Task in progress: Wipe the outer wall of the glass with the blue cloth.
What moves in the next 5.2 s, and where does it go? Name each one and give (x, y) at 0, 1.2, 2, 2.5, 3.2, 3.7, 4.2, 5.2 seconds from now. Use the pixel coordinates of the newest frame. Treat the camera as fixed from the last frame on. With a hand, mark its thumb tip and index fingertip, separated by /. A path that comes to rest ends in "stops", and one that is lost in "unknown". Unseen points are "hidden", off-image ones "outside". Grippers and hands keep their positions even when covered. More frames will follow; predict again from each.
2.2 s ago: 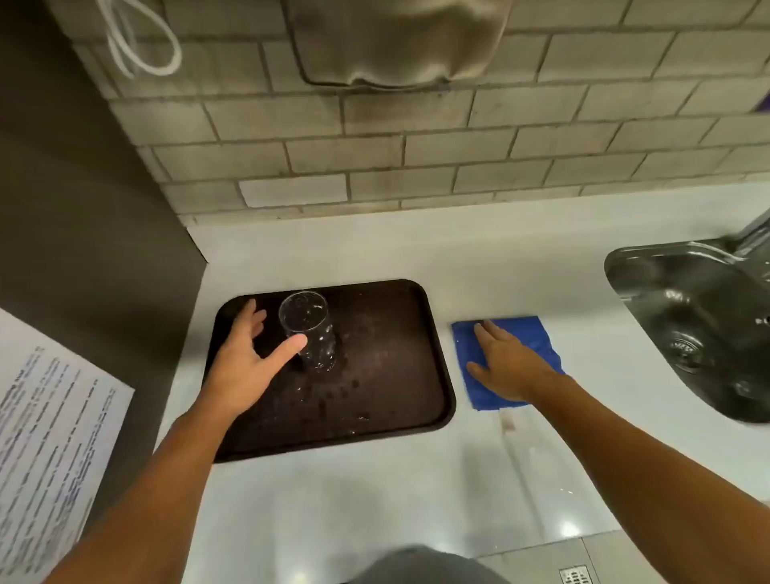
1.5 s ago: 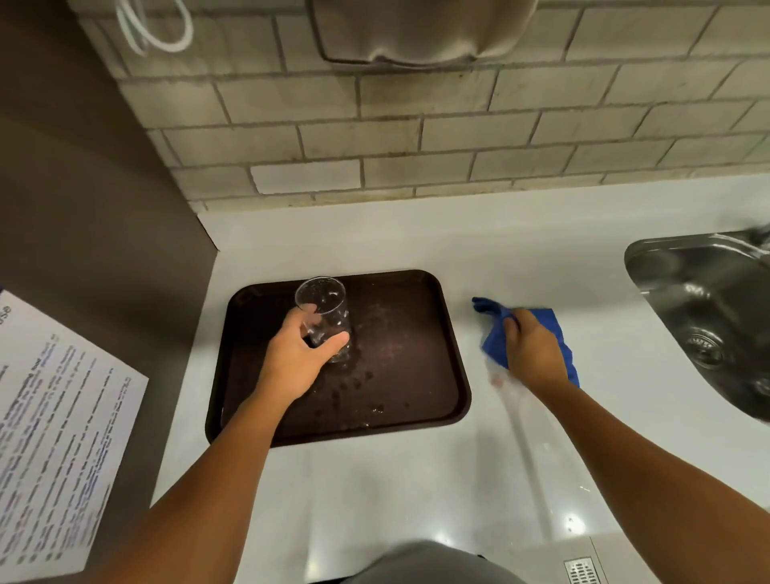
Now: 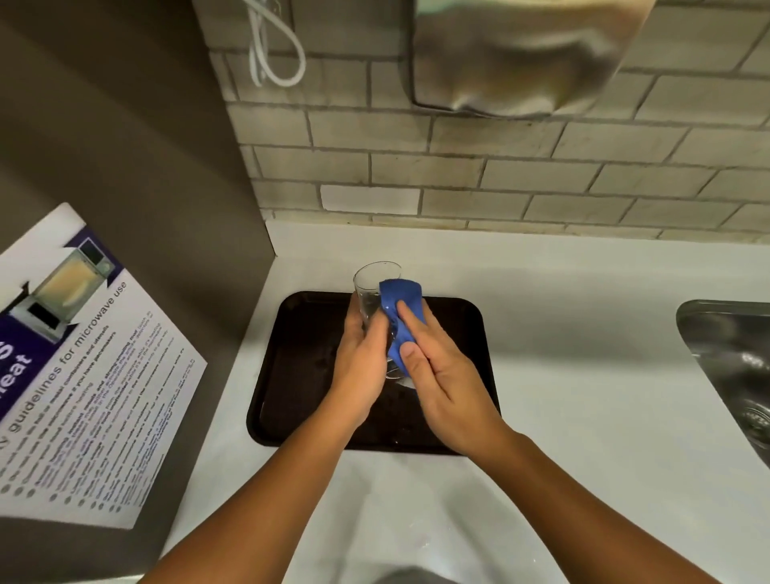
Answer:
clear drinking glass: (378, 315) (387, 304) (381, 316) (398, 316) (407, 339) (398, 325) stops
blue cloth: (403, 319) (415, 316) (395, 324) (429, 365) (419, 307) (417, 303) (425, 311) (430, 326)
left hand: (386, 302)/(380, 285) (403, 295)/(376, 264) (374, 296)/(403, 312) (407, 302)/(396, 275) (407, 316)/(414, 295) (416, 308)/(391, 268) (413, 311)/(373, 268) (400, 311)/(405, 288)
right hand: (407, 344)/(399, 304) (419, 324)/(416, 290) (409, 350)/(391, 313) (437, 316)/(409, 320) (427, 315)/(414, 281) (435, 340)/(412, 292) (434, 323)/(426, 274) (433, 311)/(419, 284)

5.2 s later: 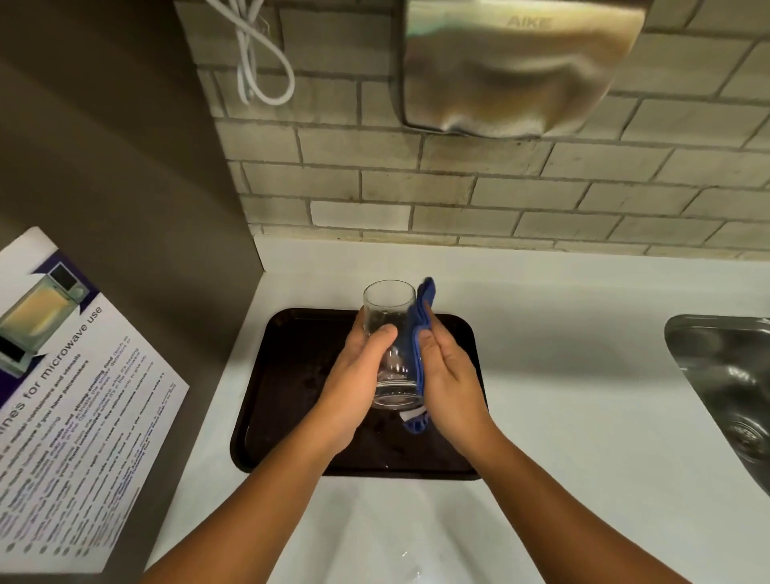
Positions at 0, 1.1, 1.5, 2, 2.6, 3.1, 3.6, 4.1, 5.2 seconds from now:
clear drinking glass: (393, 344) (383, 331) (390, 336) (380, 336) (388, 351) (383, 340) (381, 344) (390, 346) (382, 348)
blue cloth: (421, 349) (409, 361) (414, 375) (404, 356) (412, 352) (408, 346) (411, 360) (412, 359) (399, 340)
left hand: (391, 333)/(396, 309) (371, 302)/(382, 309) (373, 306)/(388, 313) (356, 306)/(366, 319) (392, 333)/(383, 333) (372, 320)/(385, 323) (397, 320)/(376, 327) (376, 319)/(387, 320) (367, 307)/(384, 316)
right hand: (424, 333)/(409, 305) (418, 342)/(409, 315) (423, 335)/(412, 314) (412, 352)/(406, 316) (425, 340)/(420, 302) (416, 337)/(409, 308) (418, 333)/(405, 310) (422, 326)/(411, 314) (405, 324)/(401, 300)

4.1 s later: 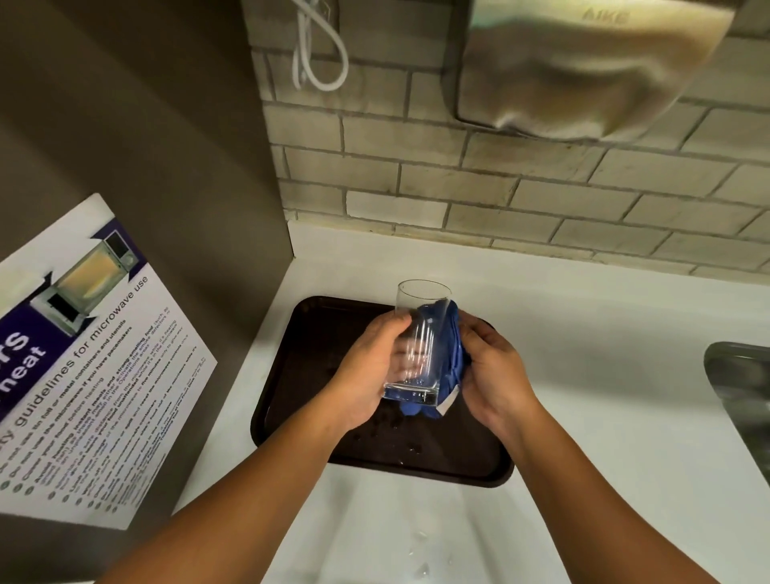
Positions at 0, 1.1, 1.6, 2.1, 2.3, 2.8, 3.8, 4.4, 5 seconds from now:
clear drinking glass: (417, 343) (410, 344) (408, 345) (407, 323) (406, 319) (411, 306) (421, 302) (424, 314) (424, 323)
blue cloth: (439, 358) (429, 338) (424, 335) (414, 353) (424, 343) (428, 354) (434, 355) (442, 345) (445, 352)
left hand: (406, 314)/(417, 316) (399, 301)/(415, 312) (400, 302)/(412, 312) (405, 283)/(408, 308) (398, 282)/(411, 306) (405, 269)/(395, 283) (426, 270)/(408, 276) (423, 277)/(411, 305) (436, 295)/(433, 314)
right hand: (453, 326)/(442, 312) (436, 322)/(434, 297) (427, 314)/(427, 288) (422, 339)/(419, 319) (429, 327)/(427, 303) (440, 316)/(438, 289) (453, 309)/(442, 291) (449, 303)/(449, 282) (458, 303)/(439, 299)

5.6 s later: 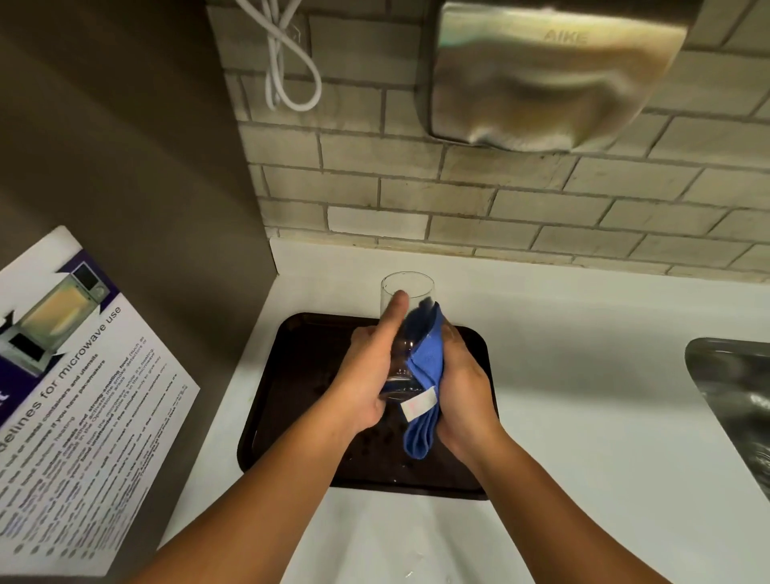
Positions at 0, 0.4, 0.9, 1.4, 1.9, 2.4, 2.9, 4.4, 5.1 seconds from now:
clear drinking glass: (405, 335) (392, 320) (420, 349) (428, 322) (421, 328) (423, 331) (414, 345) (436, 323) (430, 348)
blue cloth: (425, 376) (405, 353) (447, 359) (432, 365) (429, 370) (439, 380) (437, 378) (442, 408) (456, 352)
left hand: (411, 293)/(413, 326) (394, 311)/(425, 324) (412, 316)/(422, 333) (419, 314)/(423, 327) (407, 298)/(423, 322) (441, 325)/(413, 333) (428, 324)/(436, 349) (465, 341)/(422, 296) (426, 336)/(436, 331)
right hand: (441, 323)/(413, 322) (415, 345)/(420, 301) (450, 313)/(419, 320) (448, 322)/(452, 293) (441, 318)/(440, 297) (453, 322)/(419, 326) (439, 330)/(423, 317) (451, 335)/(417, 333) (459, 307)/(434, 301)

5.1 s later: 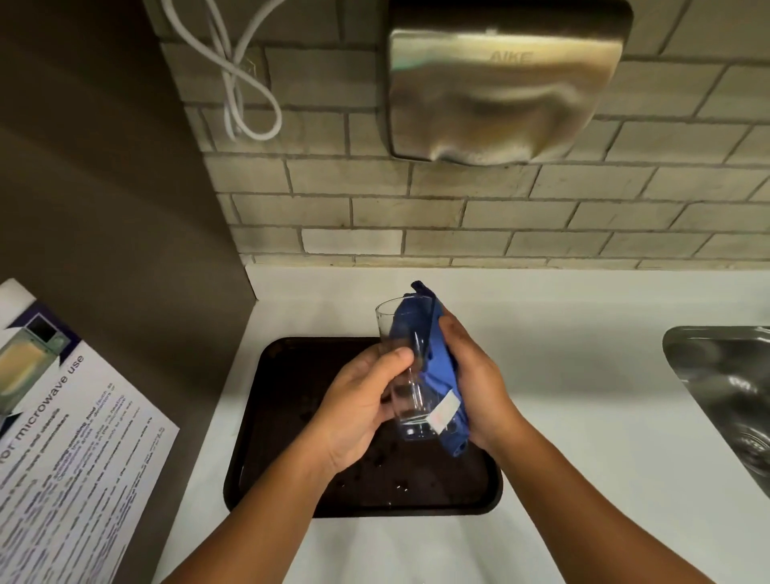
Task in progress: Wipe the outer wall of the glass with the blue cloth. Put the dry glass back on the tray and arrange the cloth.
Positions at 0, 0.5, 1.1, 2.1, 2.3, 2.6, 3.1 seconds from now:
clear drinking glass: (410, 367) (368, 365) (375, 369) stops
blue cloth: (438, 367) (466, 403) (473, 427) (507, 442) (546, 453) (572, 461) (562, 452)
left hand: (406, 355)/(416, 347) (374, 366)/(353, 338) (391, 396)/(361, 361) (486, 405)/(480, 413) (497, 413)/(499, 424) (523, 416)/(519, 426) (564, 450)/(548, 403)
right hand: (437, 322)/(412, 317) (491, 358)/(459, 357) (502, 381)/(460, 380) (543, 424)/(556, 428) (601, 421)/(607, 423) (619, 418)/(618, 420) (577, 439)/(580, 411)

